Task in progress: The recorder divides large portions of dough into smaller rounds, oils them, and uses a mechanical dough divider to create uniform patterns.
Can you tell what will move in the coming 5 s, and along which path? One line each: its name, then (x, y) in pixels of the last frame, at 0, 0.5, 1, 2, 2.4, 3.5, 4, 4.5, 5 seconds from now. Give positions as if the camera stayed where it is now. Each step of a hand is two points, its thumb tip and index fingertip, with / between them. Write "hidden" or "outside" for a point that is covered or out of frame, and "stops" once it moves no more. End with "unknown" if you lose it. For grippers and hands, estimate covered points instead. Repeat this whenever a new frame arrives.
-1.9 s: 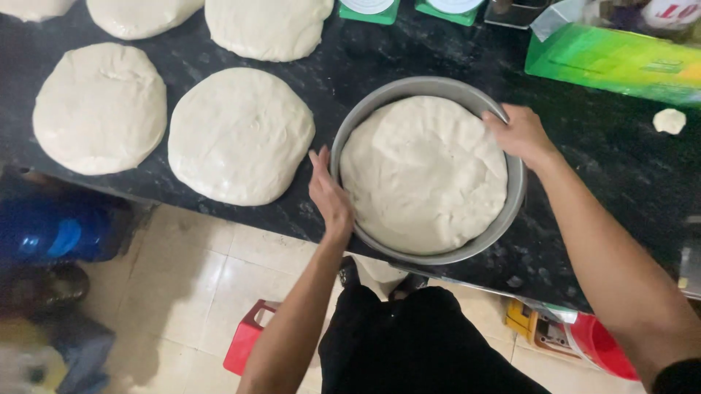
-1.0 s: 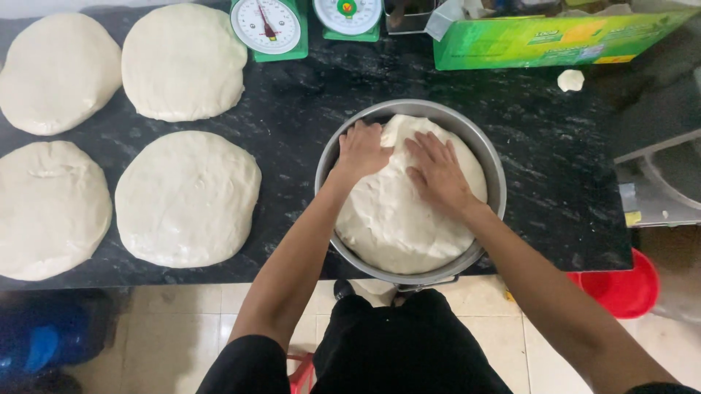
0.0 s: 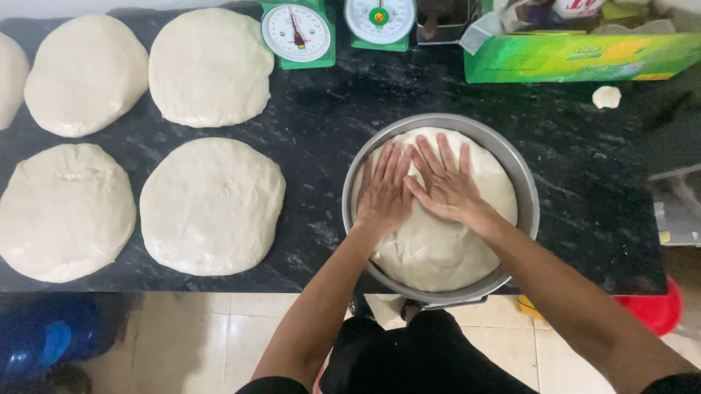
round metal pan: (440, 208) (440, 208) (440, 208) (440, 208) (440, 208) (440, 208) (440, 208) (437, 211) (476, 223)
large round of dough: (437, 209) (434, 212) (436, 212) (430, 218) (430, 209) (432, 207) (434, 208) (430, 209) (465, 222)
left hand: (409, 181)/(405, 147) (409, 174)/(392, 149) (395, 215)/(368, 203) (314, 237)/(302, 215) (393, 167)/(393, 134) (436, 168)/(440, 137) (408, 118)/(427, 112) (362, 140)/(366, 137) (393, 186)/(389, 184)
right hand: (408, 181)/(414, 148) (399, 203)/(393, 153) (374, 203)/(366, 164) (357, 240)/(352, 203) (400, 207)/(391, 173) (437, 182)/(452, 152) (410, 204)/(428, 168) (359, 216)/(370, 181) (566, 227)/(588, 191)

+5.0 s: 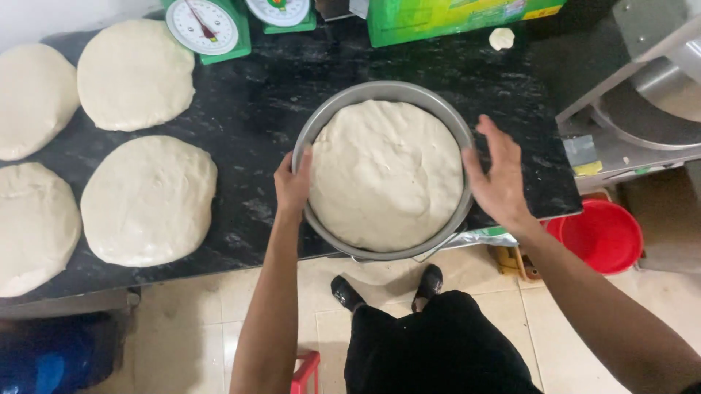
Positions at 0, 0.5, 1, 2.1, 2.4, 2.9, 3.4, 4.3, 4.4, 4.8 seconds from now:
round metal pan: (384, 171) (544, 199) outside (692, 122) (685, 118) stops
large round of dough: (384, 175) (525, 200) (685, 242) hidden hidden hidden hidden hidden hidden hidden
left hand: (306, 150)/(309, 152) (465, 222)/(445, 202) (611, 247)/(601, 234) (534, 144)/(508, 125) (539, 140)/(509, 122) (549, 136)/(514, 119) (561, 149)/(534, 121) (590, 176)/(574, 131) stops
right hand: (461, 158)/(476, 121) (606, 249)/(589, 246) outside outside/(685, 118) (683, 169)/(671, 164) (611, 198)/(612, 182) (655, 181)/(649, 170) outside outside outside

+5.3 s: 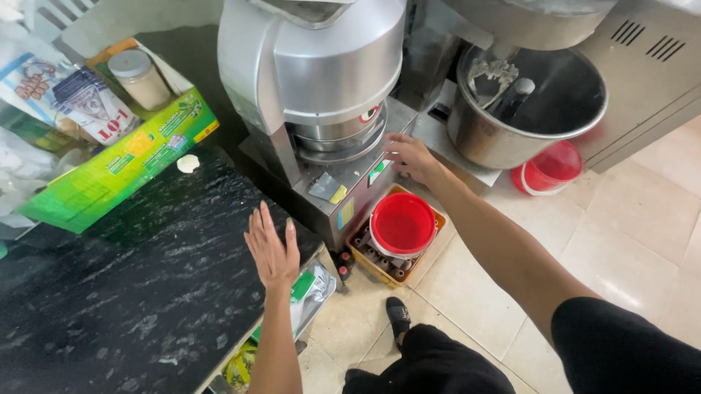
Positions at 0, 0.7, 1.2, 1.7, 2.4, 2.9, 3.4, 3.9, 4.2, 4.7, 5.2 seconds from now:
round metal pan: (341, 144) (341, 144) (345, 142) (348, 139) (390, 151) (425, 195) outside outside outside hidden hidden
large round of dough: hidden hidden hidden hidden (382, 169) (426, 203) (178, 333) outside outside outside outside
left hand: (290, 223)/(261, 202) (296, 224)/(267, 204) (298, 222)/(269, 202) (272, 211)/(242, 205) (325, 179)/(342, 184) (352, 216)/(349, 219) outside outside outside outside outside
right hand: (386, 147)/(384, 139) (389, 131)/(384, 136) (384, 129)/(373, 138) (383, 126)/(366, 137) (428, 190)/(429, 193) (502, 202)/(494, 199) (219, 266)/(194, 262) outside unknown

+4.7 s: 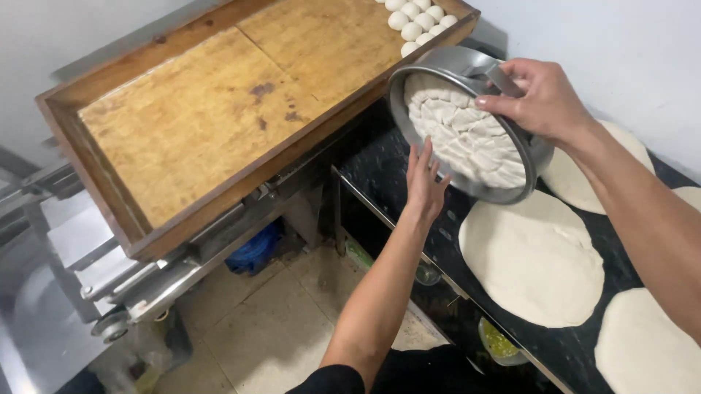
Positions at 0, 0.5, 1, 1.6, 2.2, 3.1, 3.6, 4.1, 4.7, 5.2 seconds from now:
round metal pan: (469, 124) (427, 141) (450, 90) (656, 172) outside hidden hidden hidden hidden hidden
large round of dough: (462, 131) (444, 151) (428, 168) stops
large round of dough: (496, 96) (496, 96) (496, 96) (496, 96) (496, 96) (496, 96) (499, 100) (488, 128) (489, 118) (492, 115)
left hand: (429, 145)/(414, 148) (388, 169)/(407, 163) (371, 167)/(367, 176) (506, 199)/(494, 187) outside (598, 183)/(589, 173) (484, 65)/(474, 57) (496, 74)/(482, 71) (490, 83)/(482, 77) (491, 80)/(496, 78)
right hand: (483, 105)/(486, 90) (393, 195)/(396, 187) (450, 131)/(461, 114) outside outside outside (587, 108)/(589, 106) (527, 76)/(531, 84) (525, 91)/(529, 88) (524, 107)/(518, 100)

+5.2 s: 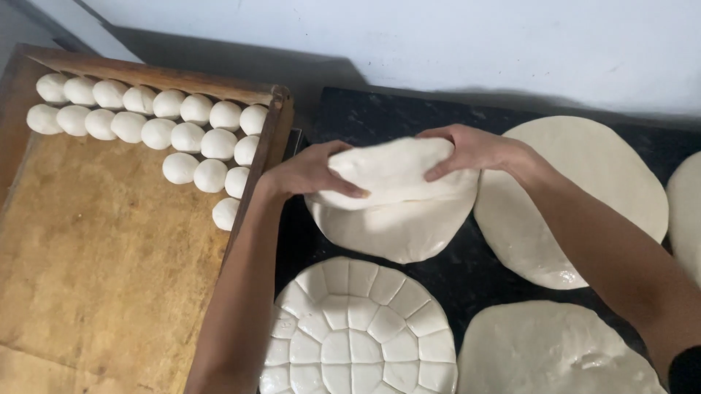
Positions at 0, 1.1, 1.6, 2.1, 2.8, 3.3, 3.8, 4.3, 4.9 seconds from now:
large round of dough: (394, 197) outside outside outside outside outside outside outside outside
left hand: (363, 201)/(367, 164) outside unknown
right hand: (430, 184)/(413, 152) outside unknown

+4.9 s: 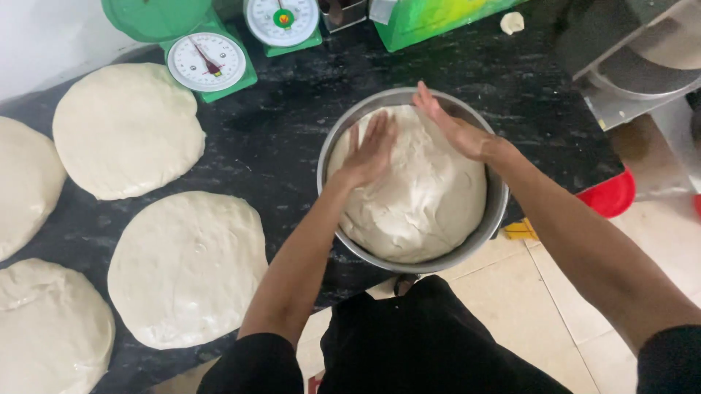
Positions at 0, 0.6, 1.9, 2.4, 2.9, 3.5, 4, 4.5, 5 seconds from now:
left hand: (399, 146)/(396, 117) (424, 172)/(420, 137) (356, 231)/(334, 200) (378, 180)/(340, 174) (379, 168)/(354, 150) (309, 235)/(310, 189) (337, 226)/(320, 195) (390, 194)/(365, 170) (413, 159)/(396, 129)
right hand: (432, 103)/(422, 87) (433, 153)/(437, 125) (361, 215)/(336, 184) (372, 182)/(338, 158) (378, 163)/(352, 135) (379, 228)/(355, 196) (387, 251)/(355, 227) (408, 201)/(387, 166) (413, 156)/(405, 124)

